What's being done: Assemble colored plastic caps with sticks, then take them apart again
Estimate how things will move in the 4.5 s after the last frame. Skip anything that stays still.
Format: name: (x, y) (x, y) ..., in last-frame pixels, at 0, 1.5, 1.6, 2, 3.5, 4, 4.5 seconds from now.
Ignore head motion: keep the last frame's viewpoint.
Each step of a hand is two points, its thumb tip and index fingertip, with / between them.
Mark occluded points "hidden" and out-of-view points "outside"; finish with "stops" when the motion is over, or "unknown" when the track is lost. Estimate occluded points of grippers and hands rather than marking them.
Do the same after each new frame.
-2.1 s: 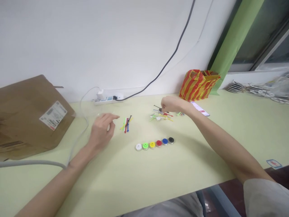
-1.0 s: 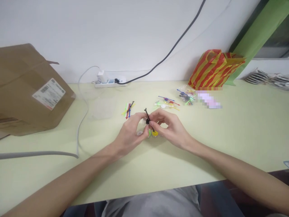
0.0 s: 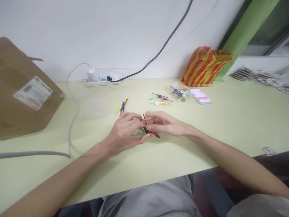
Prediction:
black round cap: (146, 130) (127, 108) (133, 113) (145, 115) (171, 115) (159, 117) (159, 117)
black plastic stick: (149, 127) hidden hidden (125, 106) stops
white round cap: (157, 104) (157, 104) (157, 104) (157, 104) (157, 104) (156, 102) (129, 109)
white plastic stick: (154, 103) (154, 103) (154, 103) (154, 103) (154, 103) (153, 102) (123, 107)
left hand: (148, 131)/(147, 130) (131, 112)/(126, 106) (136, 116)/(130, 111) (146, 128)/(141, 113) (133, 120)/(142, 116) (136, 122)/(146, 119) (137, 112)/(137, 114)
right hand: (147, 130)/(152, 130) (125, 104)/(128, 107) (130, 110)/(131, 111) (148, 115)/(146, 112) (171, 117)/(171, 117) (158, 102)/(157, 103) (131, 110)/(136, 111)

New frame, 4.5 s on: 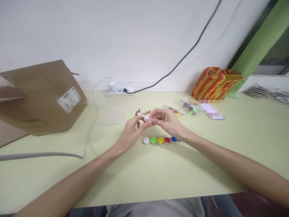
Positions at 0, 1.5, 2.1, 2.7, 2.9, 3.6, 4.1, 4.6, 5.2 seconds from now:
black round cap: (170, 128) (170, 128) (170, 128) (170, 128) (170, 128) (170, 128) (171, 128) (187, 128) (195, 134)
white round cap: (147, 118) (125, 108) (137, 113) (190, 127) (186, 136) stops
left hand: (151, 121)/(150, 123) (127, 106)/(127, 110) (143, 118)/(135, 116) (150, 130)/(158, 125) (149, 128)/(156, 122) (149, 129)/(156, 123) stops
right hand: (148, 119)/(151, 120) (142, 111)/(142, 107) (137, 115)/(138, 116) (191, 128)/(192, 131) (190, 137)/(192, 139) (190, 139)/(189, 137) (172, 129)/(172, 128) (191, 130)/(190, 129) (199, 136)/(200, 137)

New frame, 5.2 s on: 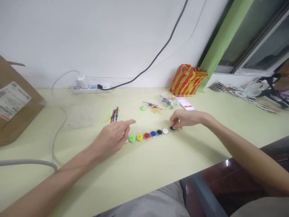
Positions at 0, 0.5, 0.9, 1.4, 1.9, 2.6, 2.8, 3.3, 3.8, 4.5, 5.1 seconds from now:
green round cap: (143, 108) (143, 108) (143, 108) (143, 108) (134, 110) (109, 115) (115, 119) (118, 121) (94, 109) (107, 130) (124, 139)
green plastic stick: (142, 108) (142, 108) (142, 108) (142, 108) (132, 110) (116, 117) (119, 118) (121, 118) (127, 113) (116, 110) (116, 110)
left hand: (128, 130)/(135, 123) (129, 130)/(135, 123) (129, 130)/(135, 123) (128, 130)/(136, 124) (113, 118)/(118, 109) (119, 117)/(118, 117) (122, 122)/(120, 118) (124, 123)/(120, 127) (107, 109)/(104, 111) (133, 131)/(124, 129) (139, 144)/(134, 116)
right hand: (176, 129)/(177, 130) (176, 130)/(176, 132) (172, 133)/(175, 133) (149, 109)/(144, 105) (137, 109)/(134, 111) (116, 116)/(117, 115) (118, 119)/(120, 117) (118, 121)/(125, 122) (117, 108)/(118, 110) (121, 129)/(120, 130) (126, 138)/(128, 144)

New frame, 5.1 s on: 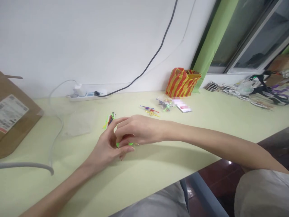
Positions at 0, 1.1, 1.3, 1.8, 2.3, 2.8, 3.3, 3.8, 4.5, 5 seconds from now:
green round cap: (119, 144) (174, 129) (173, 130) (174, 130) (171, 132) hidden hidden hidden hidden hidden
yellow round cap: (151, 113) (151, 113) (151, 113) (151, 113) (146, 114) (113, 119) (110, 122) (107, 121) (112, 122) (108, 120)
yellow plastic stick: (153, 115) (153, 115) (153, 115) (153, 115) (144, 113) (116, 121) (112, 123) (112, 124) (115, 124) (111, 119)
left hand: (136, 149)/(130, 121) (123, 129)/(125, 122) (123, 129)/(125, 123) (125, 132)/(127, 124) (124, 131)/(127, 123) (112, 119)/(116, 119) (116, 125)/(114, 123) (110, 125)/(110, 121) (113, 126)/(116, 120) (112, 122)/(113, 119)
right hand: (122, 143)/(125, 149) (176, 131)/(175, 131) (176, 131)/(175, 131) (176, 128)/(176, 130) (146, 116)/(147, 115) (111, 122)/(114, 124) (111, 122)/(114, 121) (109, 121)/(111, 119) (111, 120)/(117, 121) (107, 121)/(114, 119)

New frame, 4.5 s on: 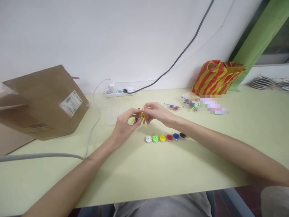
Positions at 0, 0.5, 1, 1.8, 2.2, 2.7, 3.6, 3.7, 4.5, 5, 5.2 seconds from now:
yellow round cap: (142, 115) (140, 112) (141, 113) (139, 112) (139, 114) hidden hidden hidden (212, 126) (211, 128) (211, 129)
yellow plastic stick: (144, 116) (142, 112) (143, 116) (142, 110) (142, 113) (147, 110) hidden hidden hidden (146, 112) (146, 112)
left hand: (142, 118)/(144, 113) (141, 115)/(142, 112) (141, 115)/(143, 112) (139, 115)/(141, 111) (139, 117)/(140, 115) (132, 108)/(130, 113) (144, 112)/(144, 118) (145, 112)/(145, 117) (152, 127)/(154, 119) (157, 135)/(163, 129) (158, 133)/(162, 127)
right hand: (141, 113)/(146, 114) (139, 113)/(144, 112) (144, 117)/(145, 115) (140, 113)/(144, 113) (139, 115)/(142, 114) (142, 108)/(142, 108) (140, 119)/(137, 121) (142, 120)/(139, 122) (211, 125)/(214, 128) (210, 130)/(214, 132) (210, 130)/(214, 133)

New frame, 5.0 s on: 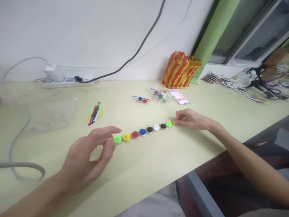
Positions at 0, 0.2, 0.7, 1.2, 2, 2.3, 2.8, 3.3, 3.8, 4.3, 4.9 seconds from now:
red round cap: (144, 101) (144, 101) (144, 101) (144, 101) (144, 101) (144, 101) (142, 104) (102, 105) (100, 119) (96, 120) (94, 122)
red plastic stick: (146, 100) (146, 100) (146, 100) (146, 100) (146, 100) (146, 100) (143, 103) (94, 102) (101, 115) (98, 116) (105, 119)
left hand: (112, 142)/(119, 133) (112, 140)/(118, 130) (105, 131)/(109, 122) (101, 129)/(104, 120) (104, 131)/(107, 122) (103, 132)/(107, 124) (104, 133)/(110, 124) (103, 122)/(105, 114) (102, 123)/(103, 119) (101, 125)/(101, 121) (100, 123)/(102, 121)
right hand: (174, 123)/(178, 125) (174, 123)/(178, 125) (174, 123)/(176, 125) (174, 122)/(174, 124) (174, 124)/(176, 124) (150, 101)/(148, 101) (141, 102)/(141, 103) (100, 105)/(106, 107) (81, 114)/(100, 118) (79, 117)/(98, 121) (84, 118)/(102, 122)

